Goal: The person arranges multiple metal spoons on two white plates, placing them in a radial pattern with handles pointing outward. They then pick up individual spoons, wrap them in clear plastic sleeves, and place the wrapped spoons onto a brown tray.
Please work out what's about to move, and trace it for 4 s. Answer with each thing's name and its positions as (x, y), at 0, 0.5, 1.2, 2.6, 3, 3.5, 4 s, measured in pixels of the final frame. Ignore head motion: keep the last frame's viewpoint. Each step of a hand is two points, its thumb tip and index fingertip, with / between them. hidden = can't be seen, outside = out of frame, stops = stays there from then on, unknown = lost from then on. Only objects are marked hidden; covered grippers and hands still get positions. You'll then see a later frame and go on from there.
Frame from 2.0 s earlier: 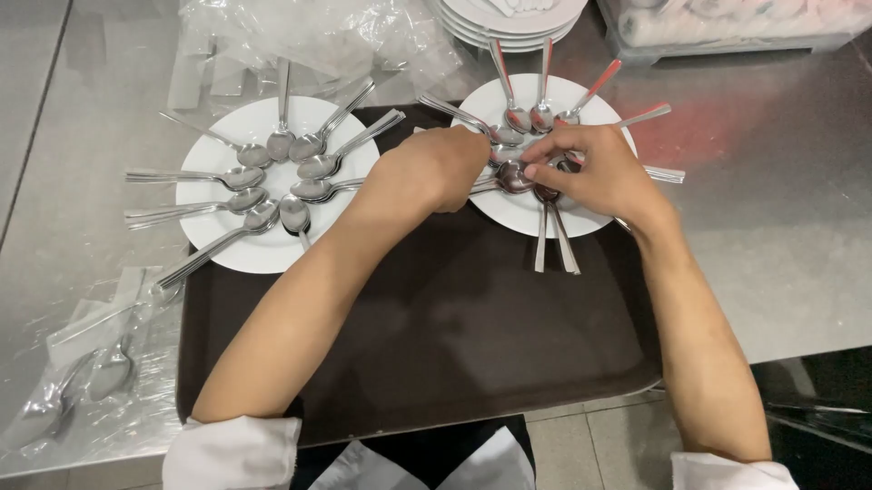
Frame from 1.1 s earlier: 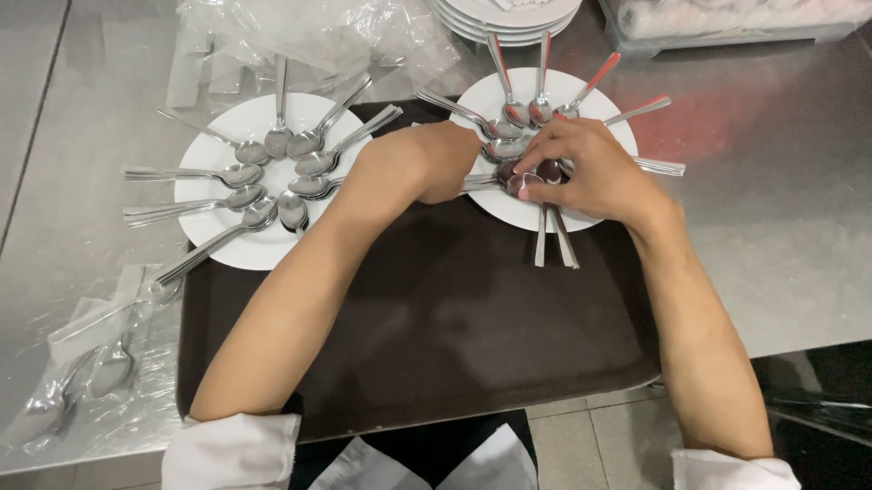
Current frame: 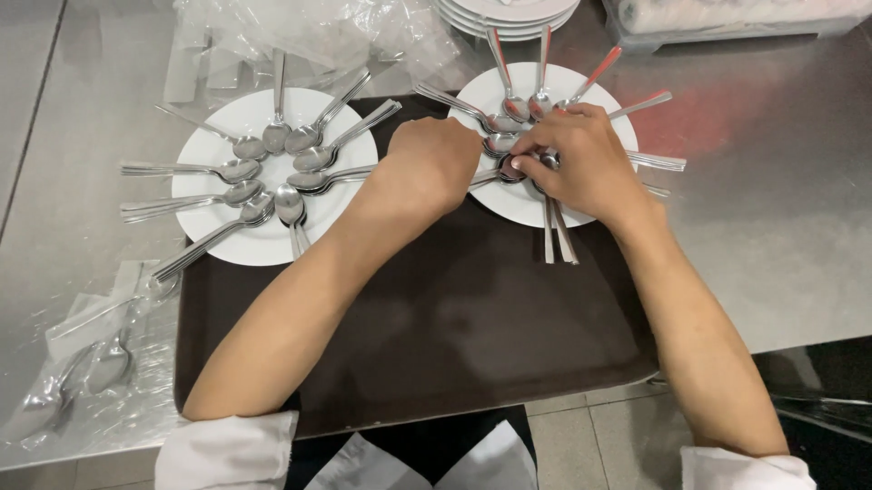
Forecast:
left hand: (445, 180)/(449, 173) (436, 180)/(436, 178) (446, 160)/(447, 169) (467, 183)/(454, 175) (497, 201)/(499, 187) (547, 243)/(535, 224) (556, 247)/(529, 219)
right hand: (516, 166)/(515, 156) (514, 170)/(516, 162) (516, 194)/(513, 172) (529, 180)/(526, 156) (561, 238)/(576, 224) (562, 288)/(575, 230) (573, 261)/(565, 233)

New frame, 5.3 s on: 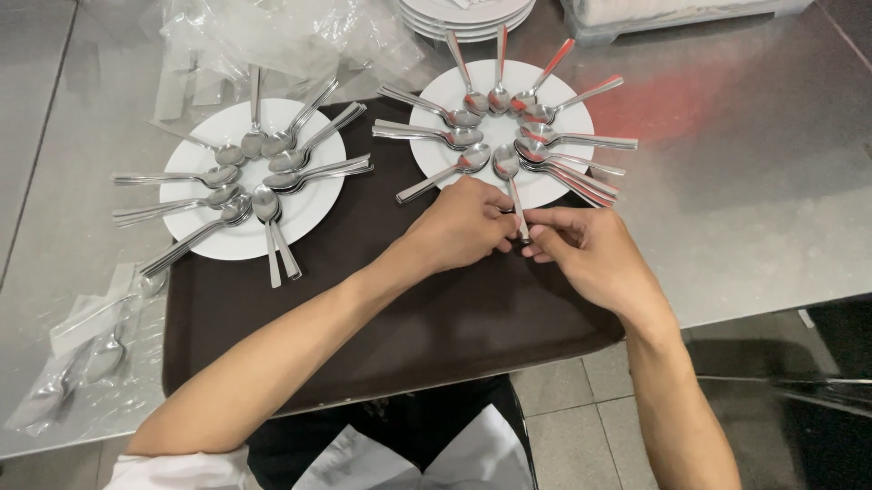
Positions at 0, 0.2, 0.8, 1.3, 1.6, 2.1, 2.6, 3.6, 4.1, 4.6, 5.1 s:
thick stack of metal teaspoons: (564, 173) (564, 173) (564, 173) (564, 176) (564, 174) (559, 174) (551, 173) (569, 179) (572, 181) (575, 189) (577, 192)
small stack of metal teaspoons: (576, 139) (576, 139) (576, 139) (576, 139) (576, 139) (576, 139) (576, 139) (581, 148) (598, 146) (610, 145) (610, 145)
left hand: (515, 224)/(507, 208) (513, 221)/(509, 209) (495, 216)/(495, 226) (478, 271)/(478, 267) (478, 274)/(480, 267) (489, 272)/(480, 269) (482, 274)/(482, 253) (502, 179)/(519, 157) (538, 121)/(562, 141) (544, 178)/(569, 168) (546, 179)/(564, 179)
right hand: (534, 231)/(519, 215) (535, 230)/(520, 218) (618, 179)/(615, 167) (603, 194)/(605, 182) (600, 192)/(608, 181) (597, 200)/(605, 196) (568, 214)/(588, 204) (598, 211)/(610, 197) (643, 170)/(638, 160) (613, 197)/(623, 173) (587, 225)/(609, 193)

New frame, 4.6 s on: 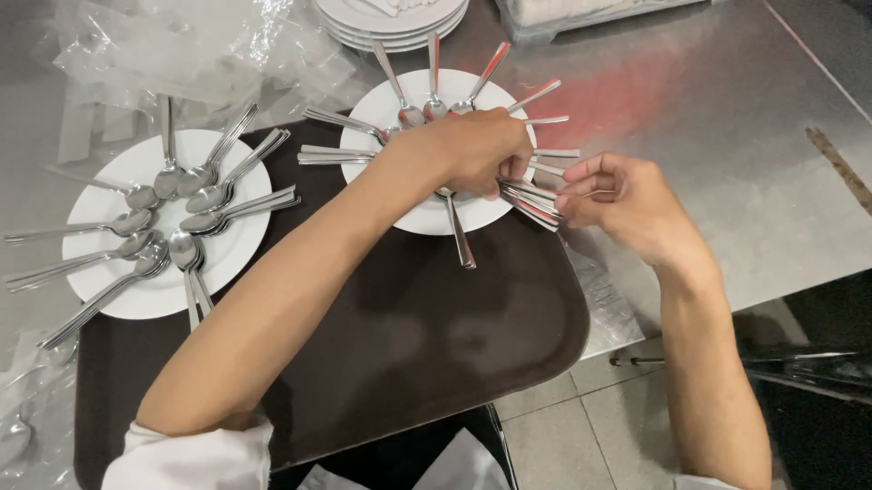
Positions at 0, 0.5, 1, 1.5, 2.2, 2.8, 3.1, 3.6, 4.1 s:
small stack of metal teaspoons: (549, 159) (549, 159) (549, 159) (549, 159) (549, 159) (549, 159) (549, 159) (530, 160) (529, 157)
left hand: (488, 194)/(513, 181) (492, 193)/(511, 192) (493, 194)/(509, 192) (496, 193)/(512, 190) (496, 190)/(514, 187) (495, 188)/(513, 186) (453, 148)/(495, 157) (447, 133)/(467, 148) (442, 132)/(455, 145)
right hand: (559, 210)/(569, 182) (533, 243)/(554, 205) (533, 247)/(547, 211) (532, 247)/(548, 215) (544, 223)/(554, 210) (555, 223)/(563, 212) (542, 226)/(561, 213) (572, 182)/(581, 180) (572, 181)/(594, 165)

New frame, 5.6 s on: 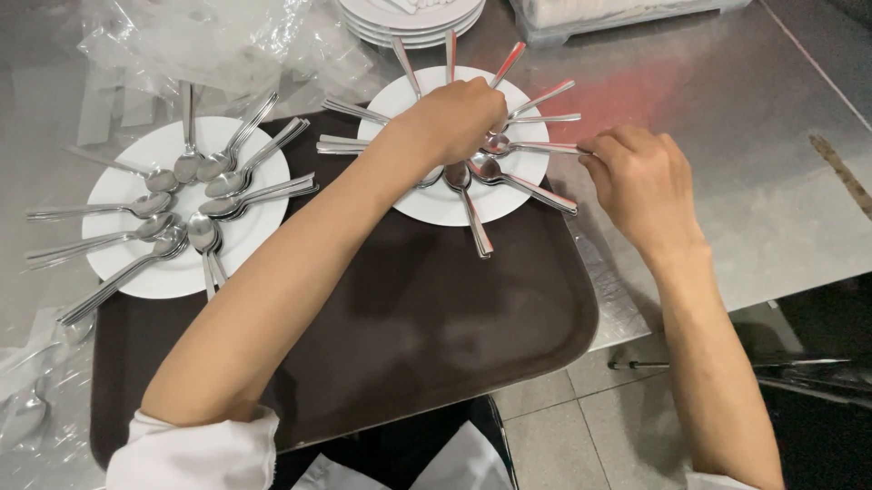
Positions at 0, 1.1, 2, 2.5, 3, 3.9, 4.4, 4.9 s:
metal teaspoon: (537, 120) (537, 120) (524, 105) (519, 106) stops
metal teaspoon: (40, 351) (40, 351) (40, 351) (40, 351) (19, 355) outside (90, 248) (333, 121)
clear plastic sleeve: (29, 361) (29, 361) (29, 361) (29, 361) (8, 365) outside (69, 257) (317, 128)
left hand: (453, 129)/(464, 139) (447, 95)/(473, 104) (452, 118)/(473, 132) (426, 96)/(449, 109) (144, 144)/(175, 155) outside outside/(26, 297) (269, 154)/(263, 139)
right hand: (588, 156)/(586, 152) (600, 110)/(601, 106) (573, 77)/(567, 77) (578, 67)/(568, 69) (401, 82)/(394, 82) (142, 314)/(130, 325) (130, 236)/(150, 133) (307, 90)/(333, 63)

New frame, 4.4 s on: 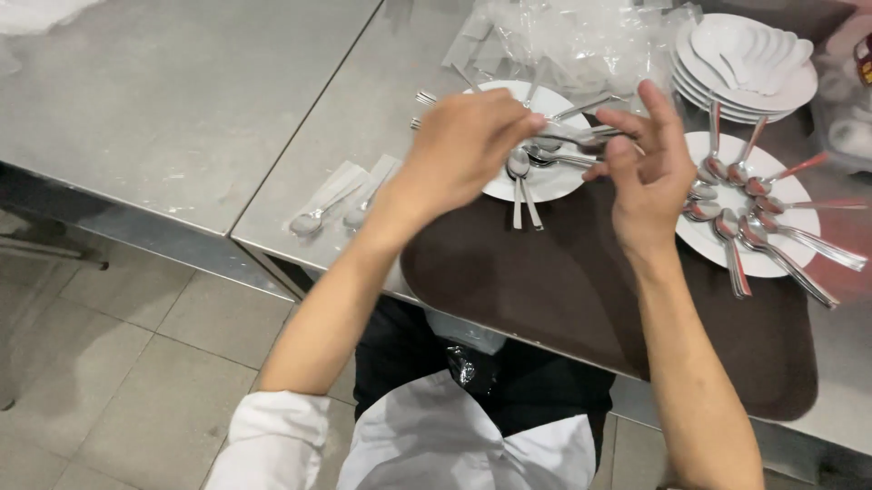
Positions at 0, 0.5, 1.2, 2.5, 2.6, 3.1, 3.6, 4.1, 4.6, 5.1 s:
metal teaspoon: (572, 135) (716, 136) (664, 147) (666, 141) (669, 142) (669, 149) (670, 154) (669, 146) (658, 155) (690, 133)
clear plastic sleeve: (564, 133) (706, 136) (661, 147) (653, 152) (654, 154) (658, 157) (659, 162) (661, 153) (646, 163) (681, 129)
left hand: (541, 118)/(509, 142) (677, 136)/(690, 125) (665, 127)/(657, 121) (660, 133)/(666, 123) (660, 140)/(671, 127) (655, 157)/(673, 130) (658, 154)/(659, 152) (655, 147)/(659, 155) (653, 155)/(647, 165) (622, 114)/(623, 124)
right hand: (616, 140)/(645, 88) (725, 108)/(753, 100) (698, 117)/(701, 105) (666, 130)/(668, 127) (673, 129)/(670, 123) (707, 113)/(669, 131) (706, 113)/(712, 156) (697, 120)/(693, 139) (674, 151)/(671, 115) (714, 136)/(727, 101)

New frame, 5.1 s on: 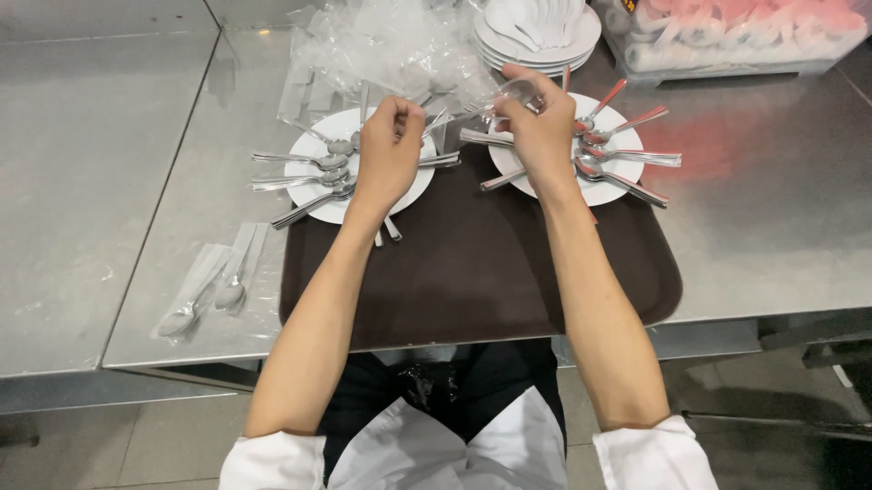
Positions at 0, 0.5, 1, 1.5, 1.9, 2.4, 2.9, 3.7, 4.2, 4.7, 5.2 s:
metal teaspoon: (488, 106) (541, 85) (484, 108) (492, 114) (472, 136) (465, 175) (469, 173) (403, 121) (381, 117) (336, 97) (365, 136)
clear plastic sleeve: (474, 108) (521, 90) (469, 139) (470, 149) (462, 163) (463, 178) (497, 110) outside outside hidden hidden
left hand: (416, 113)/(424, 121) (394, 136)/(409, 144) (461, 163)/(452, 154) (468, 186)/(455, 161) (468, 202)/(472, 176) (479, 199)/(481, 189) (476, 218)/(477, 195) (412, 131)/(391, 99) (387, 119)/(365, 82) (340, 96)/(308, 73) (364, 148)/(351, 116)
right hand: (500, 104)/(498, 71) (558, 79)/(572, 61) (493, 87)/(509, 68) (513, 73)/(518, 63) (488, 82)/(479, 76) (479, 93)/(465, 91) (534, 62)/(519, 57) outside (425, 25)/outside (359, 132)/(359, 109) (395, 171)/(384, 158)

